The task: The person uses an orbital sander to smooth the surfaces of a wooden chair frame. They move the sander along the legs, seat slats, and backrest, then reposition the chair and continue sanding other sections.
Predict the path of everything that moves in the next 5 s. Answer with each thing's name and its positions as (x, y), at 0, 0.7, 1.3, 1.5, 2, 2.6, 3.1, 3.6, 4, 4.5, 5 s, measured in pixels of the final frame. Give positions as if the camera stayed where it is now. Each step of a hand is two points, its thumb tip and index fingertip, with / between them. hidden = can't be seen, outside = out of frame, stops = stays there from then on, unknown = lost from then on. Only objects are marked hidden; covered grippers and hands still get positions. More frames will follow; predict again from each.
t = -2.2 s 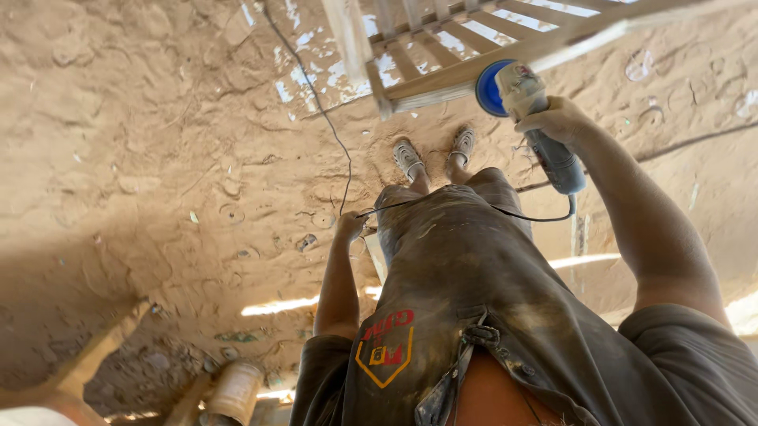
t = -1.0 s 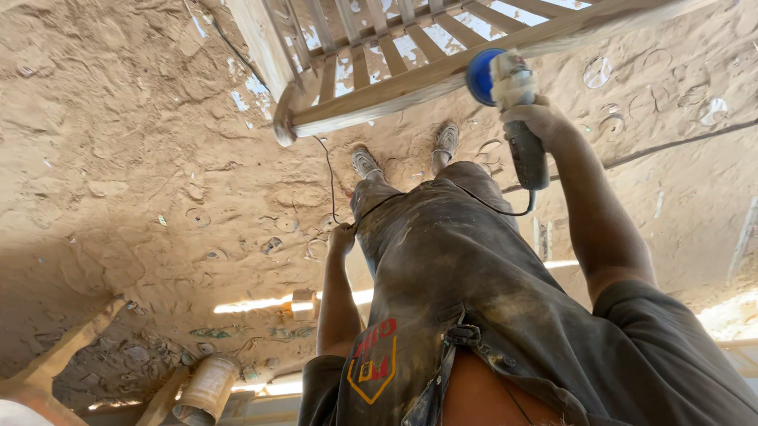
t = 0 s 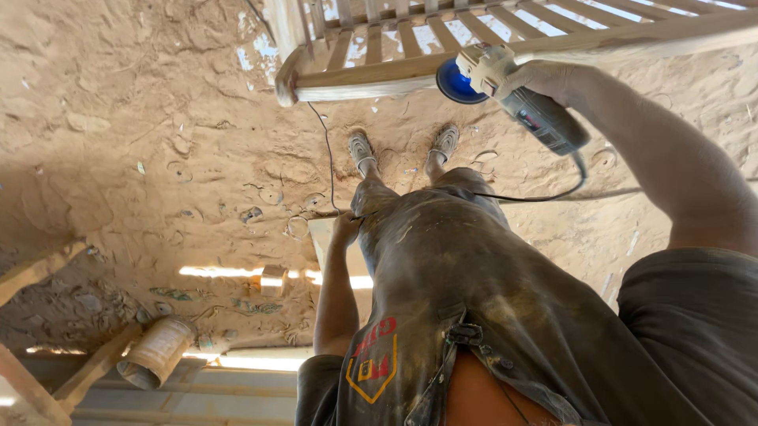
handheld sander with blue disc: (512, 95) (609, 107) (564, 112) (591, 118) (580, 114) (614, 118) (692, 110) (694, 102) (620, 115) (568, 121) (597, 79)
black power cord: (349, 214) (351, 214) (366, 198) (366, 196) (360, 195) (382, 202) (434, 200) (437, 202) (416, 203) (385, 212) (416, 209)
left hand: (366, 211)/(361, 214) (367, 207)/(364, 209) (383, 194)/(374, 198) (381, 194)/(373, 200) (378, 194)/(364, 197) (400, 198)/(386, 205) (449, 200)/(434, 203) (455, 203)/(439, 205) (431, 201)/(420, 201) (402, 209)/(393, 208) (433, 202)/(425, 203)
right hand: (497, 93)/(496, 88) (590, 117)/(598, 104) (556, 136)/(574, 115) (573, 142)/(591, 119) (563, 135)/(579, 116) (598, 136)/(615, 113) (674, 124)/(677, 109) (677, 118)/(682, 101) (601, 133)/(611, 116) (556, 134)/(564, 119) (577, 89)/(586, 80)

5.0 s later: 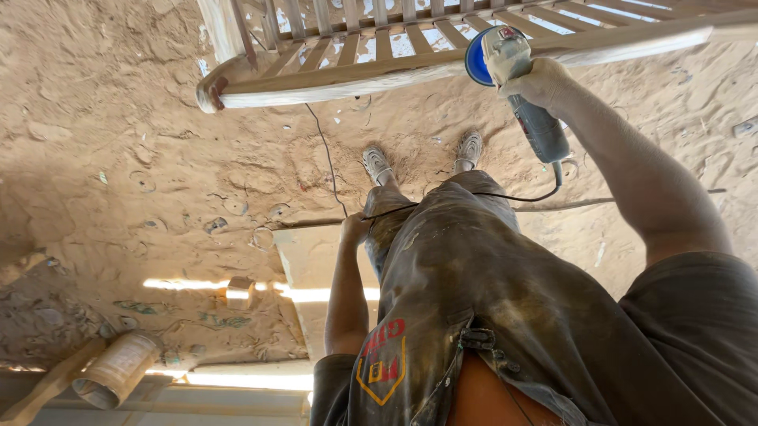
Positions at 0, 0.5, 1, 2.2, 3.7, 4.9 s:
handheld sander with blue disc: (521, 88) (527, 95) (611, 105) (680, 85) (663, 99) (710, 99)
black power cord: (361, 219) (362, 220) (357, 210) (395, 204) (415, 190) (475, 192)
left hand: (378, 211)/(372, 213) (375, 212)/(371, 216) (373, 207)/(367, 208) (408, 202)/(402, 206) (434, 184)/(422, 188) (490, 189)/(474, 194)
right hand: (502, 98)/(512, 89) (510, 109)/(517, 102) (591, 105)/(595, 97) (668, 79)/(664, 80) (647, 103)/(648, 95) (697, 121)/(716, 104)

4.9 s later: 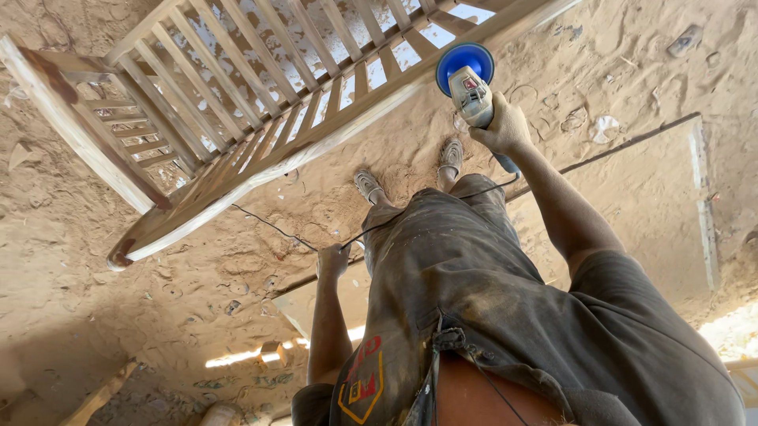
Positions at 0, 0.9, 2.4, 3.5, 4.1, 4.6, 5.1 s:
handheld sander with blue disc: (477, 106) (475, 107) (524, 87) (666, 2) outside (684, 17) (669, 3)
black power cord: (341, 247) (346, 246) (342, 237) (357, 197) (364, 192) (371, 202) (369, 196)
left hand: (351, 242)/(345, 248) (356, 238)/(349, 244) (356, 231)/(347, 238) (366, 191)/(359, 195) (374, 185)/(367, 190) (383, 195)/(375, 201) (380, 188)/(371, 195)
right hand: (475, 129)/(488, 107) (475, 131)/(486, 110) (514, 110)/(524, 89) outside outside (690, 7)/(669, 5) outside

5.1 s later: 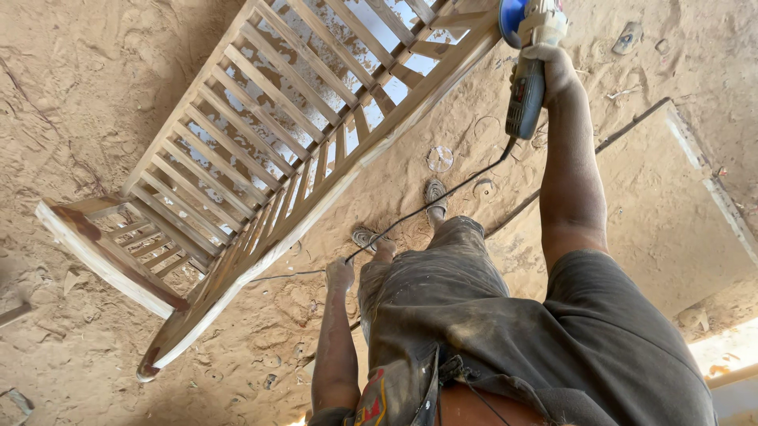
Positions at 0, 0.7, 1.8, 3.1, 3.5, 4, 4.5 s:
handheld sander with blue disc: (532, 57) (529, 58) (516, 85) (503, 85) (462, 133) (439, 154) (411, 161)
black power cord: (346, 260) (344, 258) (353, 273) (353, 279) (351, 279) (356, 276) (357, 273)
left hand: (353, 252)/(349, 258) (350, 252)/(348, 255) (358, 267)/(354, 270) (355, 275)/(354, 280) (354, 274)/(354, 276) (358, 273)/(356, 276) (351, 271)/(351, 275)
right hand: (527, 50)/(525, 50) (526, 48)/(521, 47) (510, 89)/(508, 83) (495, 96)/(496, 79) (459, 151)/(459, 135) (437, 175)/(443, 156) (409, 182)/(417, 161)

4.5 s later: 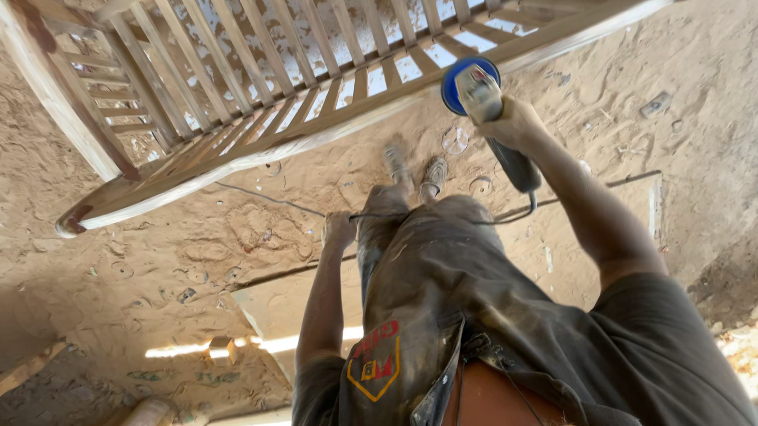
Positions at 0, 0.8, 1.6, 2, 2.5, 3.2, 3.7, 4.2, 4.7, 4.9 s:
handheld sander with blue disc: (489, 116) (626, 59) (597, 88) (499, 116) (475, 133) (311, 182) (244, 191) (218, 171) (229, 164) (230, 165)
black power cord: (349, 218) (347, 202) (356, 200) (348, 208) (349, 230) (344, 273) (278, 251) stops
left hand: (356, 211)/(353, 215) (353, 195)/(348, 199) (360, 195)/(358, 197) (354, 202)/(348, 207) (349, 227)/(345, 228) (324, 283)/(327, 282) (333, 280)/(320, 279) (339, 275)/(331, 272) stops
right hand: (478, 137)/(491, 120) (610, 53)/(617, 58) (584, 90)/(594, 85) (484, 132)/(495, 115) (471, 152)/(473, 138) (323, 197)/(315, 189) (246, 205)/(243, 189) (212, 181)/(206, 166) (223, 174)/(219, 158) (226, 174)/(221, 159)

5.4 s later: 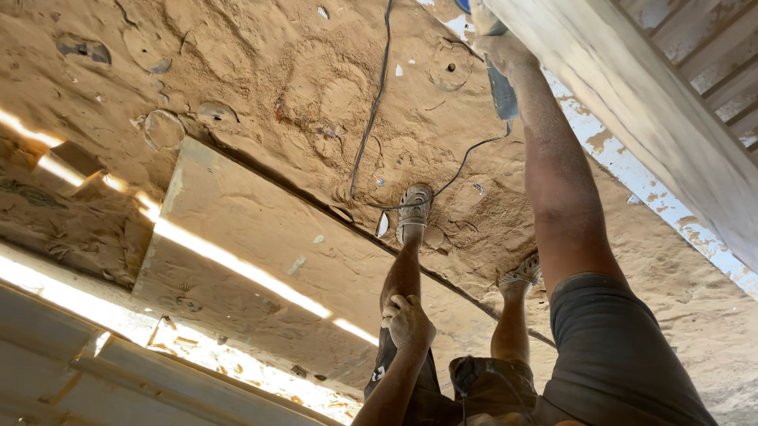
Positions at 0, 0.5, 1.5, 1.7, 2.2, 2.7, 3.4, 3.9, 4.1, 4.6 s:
handheld sander with blue disc: (495, 50) (528, 128) (523, 79) (525, 57) (521, 52) (533, 64) (518, 53) (538, 72) (553, 84) (534, 72)
left hand: (420, 321)/(403, 302) (421, 326)/(405, 304) (424, 284)/(413, 266) (461, 234)/(448, 221) (530, 120)/(501, 98) (517, 136)/(496, 104) (503, 121)/(484, 96) (539, 140)/(513, 114) (551, 158)/(527, 127) (536, 143)/(510, 112)
right hand: (467, 46)/(488, 21) (535, 81)/(562, 66) (502, 72)/(526, 43) (509, 65)/(530, 37) (494, 74)/(520, 51) (502, 75)/(516, 64) (490, 69)/(516, 60) (511, 91)/(534, 78) (526, 103)/(546, 91) (506, 92)/(532, 73)

